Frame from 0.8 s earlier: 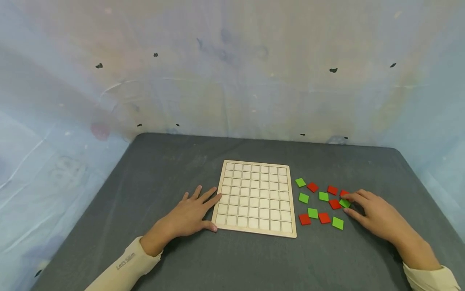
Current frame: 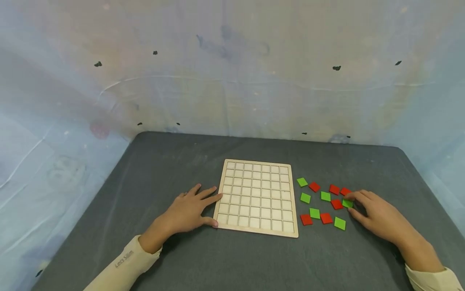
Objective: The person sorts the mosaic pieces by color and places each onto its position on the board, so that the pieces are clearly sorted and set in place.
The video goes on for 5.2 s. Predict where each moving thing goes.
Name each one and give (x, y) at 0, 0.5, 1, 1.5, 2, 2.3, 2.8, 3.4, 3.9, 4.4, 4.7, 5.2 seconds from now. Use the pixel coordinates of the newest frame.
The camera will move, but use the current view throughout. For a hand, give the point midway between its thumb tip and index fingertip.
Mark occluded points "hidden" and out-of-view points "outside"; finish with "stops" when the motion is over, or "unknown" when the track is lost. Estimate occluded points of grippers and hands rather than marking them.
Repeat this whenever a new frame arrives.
green square tile: (347, 204) (348, 205) (347, 204) (348, 205) (348, 205) (348, 203) (329, 202) (320, 201) (309, 202) (304, 201) (297, 203) (279, 197)
right hand: (344, 207) (344, 208) (343, 207) (345, 208) (346, 208) (343, 206) (326, 206) (316, 205) (306, 205) (301, 204) (293, 205) (275, 200)

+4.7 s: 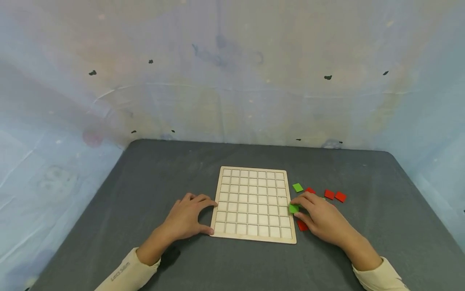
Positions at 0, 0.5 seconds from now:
green square tile: (294, 209) (277, 203)
right hand: (290, 210) (273, 207)

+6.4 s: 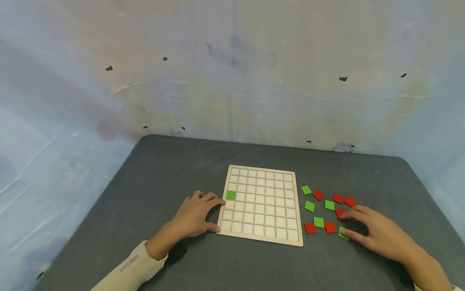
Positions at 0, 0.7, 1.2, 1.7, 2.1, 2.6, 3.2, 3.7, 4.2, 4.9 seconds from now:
green square tile: (344, 234) (343, 231) (344, 228) (344, 227) (344, 225) (346, 223) (337, 220) (323, 228) (306, 233) (310, 228)
green square tile: (319, 222) (319, 222) (319, 222) (319, 222) (319, 222) (319, 222) (319, 222) (319, 222) (319, 217) (319, 209)
red square tile: (310, 229) (310, 229) (310, 229) (310, 229) (310, 229) (310, 229) (310, 229) (310, 229) (308, 225) (305, 219)
right hand: (337, 229) (338, 234) (339, 231) (340, 231) (341, 230) (342, 227) (333, 224) (318, 232) (302, 235) (305, 232)

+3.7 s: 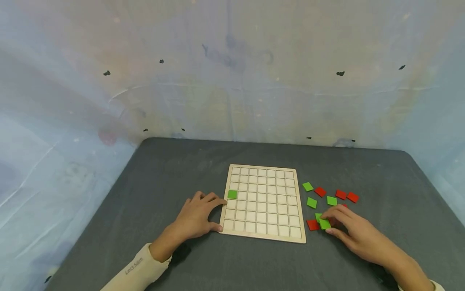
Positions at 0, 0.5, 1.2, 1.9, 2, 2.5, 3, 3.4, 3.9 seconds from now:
green square tile: (325, 224) (308, 230) (312, 225) (301, 225) (300, 225) (284, 220) (273, 215) (269, 211) (262, 201)
green square tile: (319, 217) (320, 212) (320, 205) stops
red square tile: (313, 225) (310, 221) (307, 216) hidden hidden hidden hidden hidden hidden
right hand: (320, 229) (304, 232) (307, 229) (298, 229) (296, 229) (281, 223) (268, 219) (265, 215) (257, 206)

